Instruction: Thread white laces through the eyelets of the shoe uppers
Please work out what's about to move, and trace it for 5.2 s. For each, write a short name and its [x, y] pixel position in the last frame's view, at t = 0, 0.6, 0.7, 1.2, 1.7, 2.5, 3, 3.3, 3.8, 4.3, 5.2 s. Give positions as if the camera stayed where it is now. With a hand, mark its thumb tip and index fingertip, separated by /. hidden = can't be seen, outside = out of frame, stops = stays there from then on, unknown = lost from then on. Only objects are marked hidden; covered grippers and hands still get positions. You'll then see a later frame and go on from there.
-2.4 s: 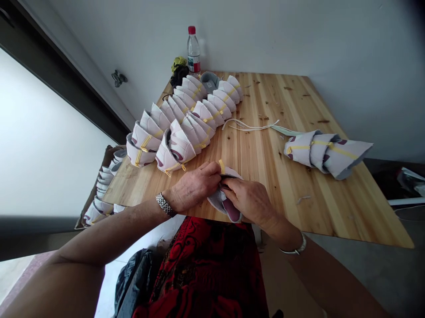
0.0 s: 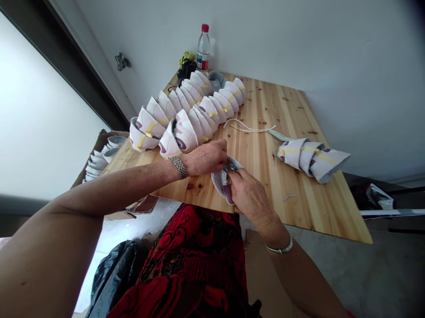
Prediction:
pale pink shoe upper: [225, 181] [229, 181] [230, 181] [233, 182] [233, 180] [234, 178] [234, 178] [237, 177] [239, 175] stops
left hand: [222, 165]/[222, 168] [224, 174]/[218, 172] [229, 169]/[224, 170] [237, 167]/[232, 168] [234, 162]/[233, 165] [233, 161]/[232, 165] [234, 162]/[233, 166] [234, 162]/[232, 165] [235, 160]/[233, 163] [237, 159]/[235, 163] [222, 179]/[244, 159]
right hand: [233, 181]/[228, 179] [242, 184]/[234, 180] [244, 185]/[236, 181] [241, 184]/[236, 176] [239, 185]/[234, 170] [240, 185]/[233, 170] [238, 183]/[233, 168] [244, 181]/[238, 173] [248, 172]/[239, 170] [244, 173]/[238, 172] [251, 184]/[236, 173]

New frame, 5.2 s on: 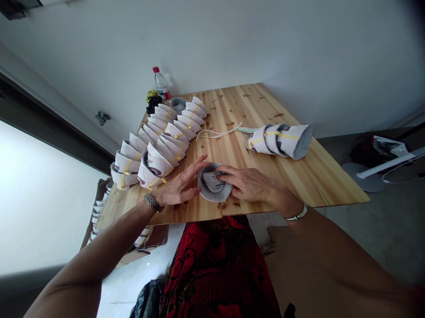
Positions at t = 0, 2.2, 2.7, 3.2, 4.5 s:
pale pink shoe upper: [214, 182] [195, 94] [195, 91] [198, 93] [198, 93]
pale pink shoe upper: [297, 141] [297, 141] [297, 141] hidden [225, 146]
right hand: [230, 186]/[215, 180] [193, 93]/[197, 90] [199, 87]/[200, 86] [248, 143]/[255, 136] [263, 142]/[252, 150]

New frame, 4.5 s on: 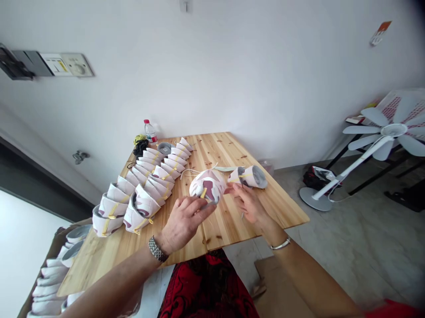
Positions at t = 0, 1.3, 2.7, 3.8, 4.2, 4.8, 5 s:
pale pink shoe upper: [208, 187] [194, 226] [192, 240] [181, 237] [175, 230] [172, 231] [171, 232]
small awl with brown handle: hidden [211, 204] [211, 210] [213, 214] hidden hidden hidden
white shoelace: hidden hidden [198, 219] [194, 226] [182, 226] [179, 228] [179, 229]
left hand: [200, 211]/[215, 206] [190, 242]/[186, 223] [182, 233]/[189, 233] [178, 235]/[181, 230] [176, 237]/[176, 231] [172, 237]/[173, 229] [172, 237]/[171, 228]
right hand: [233, 185]/[228, 189] [196, 215]/[203, 212] [203, 217]/[209, 219] [206, 218]/[207, 217] [187, 241]/[178, 236] stops

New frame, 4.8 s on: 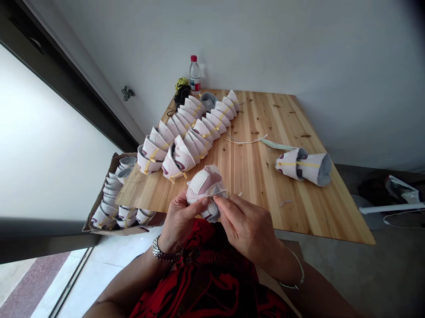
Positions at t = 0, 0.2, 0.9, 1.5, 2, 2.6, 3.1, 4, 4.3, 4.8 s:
pale pink shoe upper: [206, 192] [205, 192] [202, 195] [199, 182] [200, 184] [201, 185] [199, 185] [202, 186] [207, 186] [206, 181]
small awl with brown handle: hidden hidden hidden [231, 181] [216, 178] [210, 183] hidden hidden hidden hidden
white shoelace: [216, 193] [216, 194] [210, 195] [220, 205] [206, 181] [204, 189] [208, 183] [209, 189] [256, 207] [234, 194]
left hand: [209, 199]/[208, 190] [209, 200]/[207, 189] [206, 201]/[204, 190] [199, 179]/[196, 175] [202, 183]/[202, 178] [206, 191]/[204, 182] [201, 189]/[199, 178] [201, 192]/[207, 186] [205, 192]/[211, 190] [208, 181]/[207, 186]
right hand: [222, 208]/[213, 198] [221, 210]/[212, 199] [221, 210]/[210, 201] [225, 185]/[224, 181] [211, 177]/[209, 178] [212, 189]/[206, 189] [218, 203]/[208, 194] [217, 193]/[208, 194] [215, 193]/[208, 196] [214, 186]/[209, 185]

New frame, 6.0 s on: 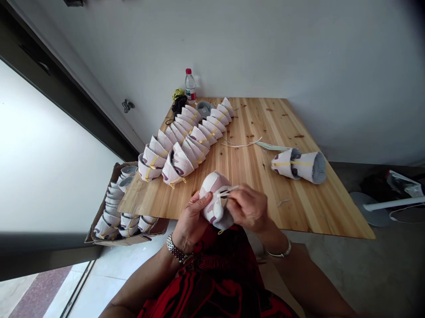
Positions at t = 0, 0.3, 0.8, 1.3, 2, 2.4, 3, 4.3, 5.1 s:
small awl with brown handle: [234, 194] [241, 194] [247, 187] [230, 199] [251, 184] [253, 194] [250, 194] [244, 197] [248, 194]
white shoelace: [224, 191] [221, 190] [227, 189] [237, 190] [239, 199] [230, 190] hidden [236, 232] [229, 201]
left hand: [211, 194]/[211, 191] [205, 196]/[206, 192] [209, 199]/[208, 196] [217, 203]/[213, 195] [224, 211]/[218, 204] [214, 200]/[208, 192] unknown
right hand: [234, 195]/[229, 200] [242, 191]/[239, 194] [234, 190]/[232, 190] [230, 203]/[227, 202] [240, 187]/[240, 196] [238, 196]/[235, 195] [227, 204]/[232, 202] [234, 203]/[234, 204] [237, 199]/[235, 192]

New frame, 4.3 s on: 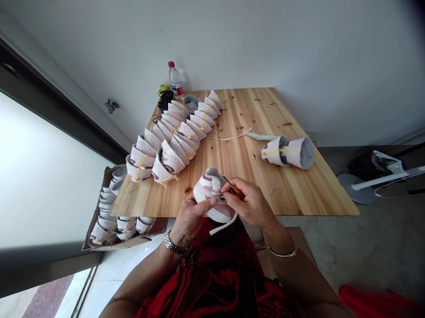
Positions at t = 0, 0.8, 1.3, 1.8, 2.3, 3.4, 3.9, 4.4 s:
pale pink shoe upper: [213, 195] [206, 193] [199, 188] [198, 185] [198, 186] [211, 202] [208, 198] [216, 194]
small awl with brown handle: [233, 188] [236, 185] hidden hidden hidden [230, 187] [248, 188] [241, 189]
white shoelace: [227, 223] [219, 194] [214, 190] [215, 188] hidden [221, 203] [225, 203] [248, 194]
left hand: [216, 198]/[216, 189] [210, 194]/[208, 187] [207, 193]/[205, 187] [209, 195]/[209, 190] [207, 196]/[212, 183] [215, 196]/[216, 192] [210, 205]/[211, 191] [217, 199]/[218, 191]
right hand: [224, 195]/[224, 196] [226, 191]/[224, 184] [218, 205]/[208, 194] [220, 202]/[209, 193] [216, 193]/[210, 196] [222, 192]/[227, 195] [234, 191]/[230, 188] [237, 200]/[231, 200]

